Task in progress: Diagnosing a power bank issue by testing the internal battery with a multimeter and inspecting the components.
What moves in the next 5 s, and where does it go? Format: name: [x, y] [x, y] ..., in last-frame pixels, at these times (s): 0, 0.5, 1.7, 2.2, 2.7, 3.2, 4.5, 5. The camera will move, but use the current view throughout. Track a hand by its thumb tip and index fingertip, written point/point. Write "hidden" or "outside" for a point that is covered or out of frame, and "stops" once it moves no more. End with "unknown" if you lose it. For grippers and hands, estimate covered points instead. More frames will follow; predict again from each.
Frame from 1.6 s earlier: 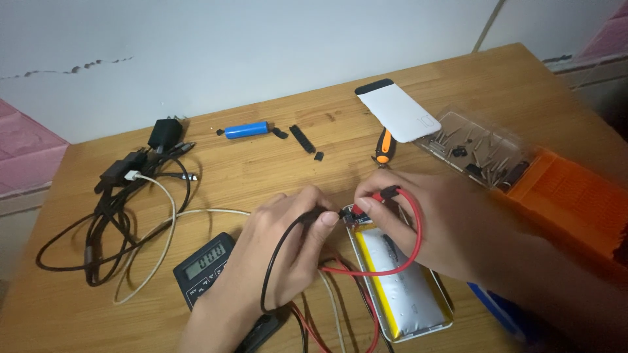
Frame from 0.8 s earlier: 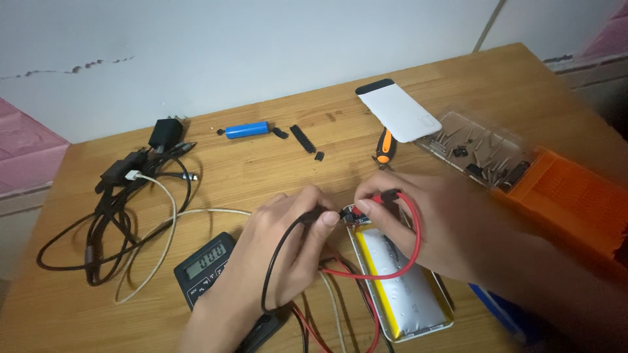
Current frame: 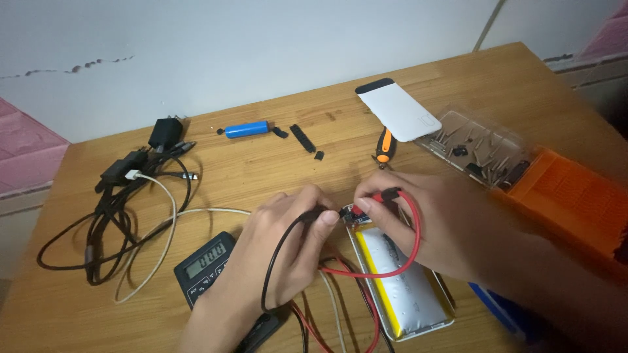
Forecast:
red multimeter probe: [374, 200] [375, 201] [383, 190] [382, 192] [383, 191] [380, 196] stops
right hand: [367, 204]/[365, 207] [366, 206]/[363, 205] [375, 187]/[377, 204] [373, 188]/[374, 201] [372, 188]/[382, 207] [371, 195]/[370, 203] [370, 197]/[368, 201] [369, 202]/[368, 201]

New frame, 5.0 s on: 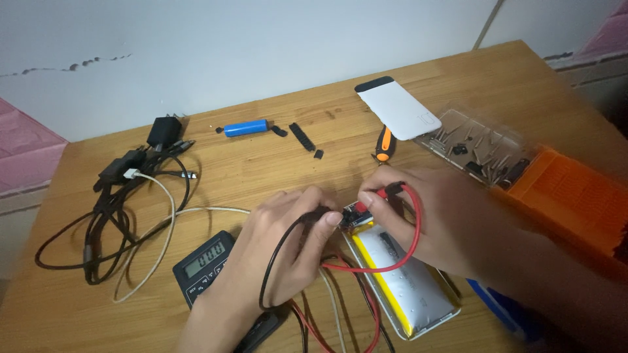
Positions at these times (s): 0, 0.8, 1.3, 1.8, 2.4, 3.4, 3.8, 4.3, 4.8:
right hand: [368, 201]/[368, 200] [368, 201]/[368, 199] [367, 202]/[367, 200] [368, 200]/[367, 200] [372, 193]/[371, 194] [372, 193]/[374, 197] [370, 194]/[374, 198] [372, 188]/[374, 193] [375, 189]/[374, 193]

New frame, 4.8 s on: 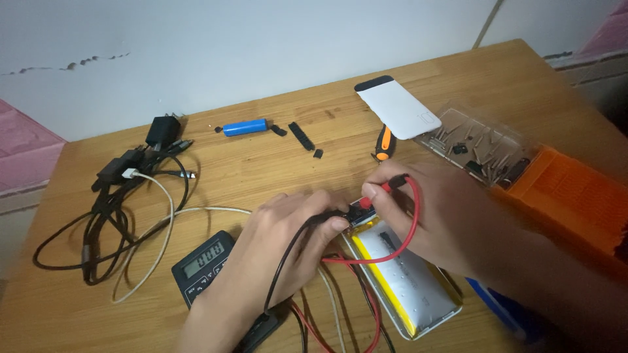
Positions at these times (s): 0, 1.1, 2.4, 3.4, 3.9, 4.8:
right hand: [375, 188]/[374, 193] [374, 185]/[377, 195] [374, 187]/[376, 195] [372, 187]/[374, 197] [373, 188]/[375, 194] [379, 178]/[392, 199]

